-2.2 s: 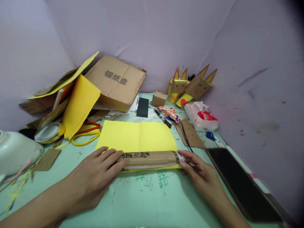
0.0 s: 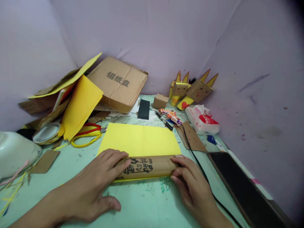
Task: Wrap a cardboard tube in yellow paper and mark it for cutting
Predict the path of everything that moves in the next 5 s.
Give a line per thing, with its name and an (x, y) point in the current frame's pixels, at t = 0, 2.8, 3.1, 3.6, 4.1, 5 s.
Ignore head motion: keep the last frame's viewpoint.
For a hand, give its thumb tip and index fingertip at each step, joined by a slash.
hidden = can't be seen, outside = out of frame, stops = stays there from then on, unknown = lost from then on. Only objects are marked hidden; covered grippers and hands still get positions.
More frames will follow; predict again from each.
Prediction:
printed brown cardboard tube: (142, 167) (147, 161) (146, 158) (144, 158) (144, 160) (145, 162)
left hand: (119, 192)/(132, 163) (104, 158)/(99, 164) (106, 157)/(93, 168) (106, 157)/(92, 165) (99, 157)/(101, 158) (103, 162)/(94, 168)
right hand: (176, 176)/(173, 178) (185, 172)/(183, 168) (185, 167)/(180, 166) (186, 167)/(181, 169) (185, 170)/(182, 168) (184, 167)/(181, 168)

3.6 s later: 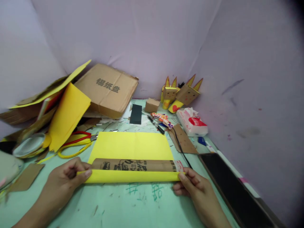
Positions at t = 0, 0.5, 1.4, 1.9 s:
left hand: (95, 168)/(80, 178) (87, 169)/(90, 169) (92, 173)/(82, 180) (90, 175)/(82, 182)

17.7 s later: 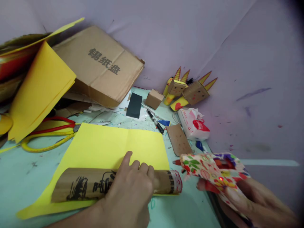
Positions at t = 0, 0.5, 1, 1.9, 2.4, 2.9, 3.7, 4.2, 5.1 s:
printed brown cardboard tube: (120, 184) (118, 183) (118, 183) (117, 181) (117, 181) (117, 181) (117, 182) (118, 183) (127, 181)
yellow paper sheet with center crease: (120, 153) (120, 153) (120, 153) (121, 152) (120, 151) (121, 150) (121, 151) (121, 150) (127, 153)
colorful patterned hot glue gun: hidden (176, 123) (155, 118) (157, 120) stops
left hand: (148, 193)/(149, 179) (148, 189)/(150, 177) (147, 188)/(149, 176) (147, 188)/(152, 172) (147, 190)/(152, 173) (153, 187)/(152, 171) (151, 188)/(153, 171) (152, 191)/(152, 173) (75, 178)/(72, 154)

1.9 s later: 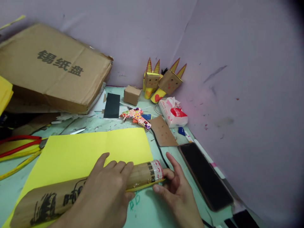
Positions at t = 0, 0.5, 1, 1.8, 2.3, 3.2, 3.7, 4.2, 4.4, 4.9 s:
printed brown cardboard tube: (94, 190) (94, 190) (94, 190) (92, 191) (95, 191) (104, 186) (106, 187) (109, 185) (104, 185) (105, 182)
yellow paper sheet with center crease: (95, 158) (95, 157) (95, 157) (94, 157) (95, 157) (104, 158) (106, 159) (109, 158) (101, 159) (98, 158)
left hand: (128, 188)/(134, 170) (129, 189)/(134, 171) (134, 185)/(135, 169) (133, 186)/(135, 169) (133, 189)/(134, 171) (37, 201)/(33, 176) (20, 227)/outside (30, 214)/outside (27, 217)/outside (18, 215)/outside
right hand: (154, 183)/(166, 154) (152, 180)/(164, 154) (153, 178)/(164, 154) (155, 176)/(164, 155) (146, 179)/(161, 153) (148, 176)/(162, 154) unknown

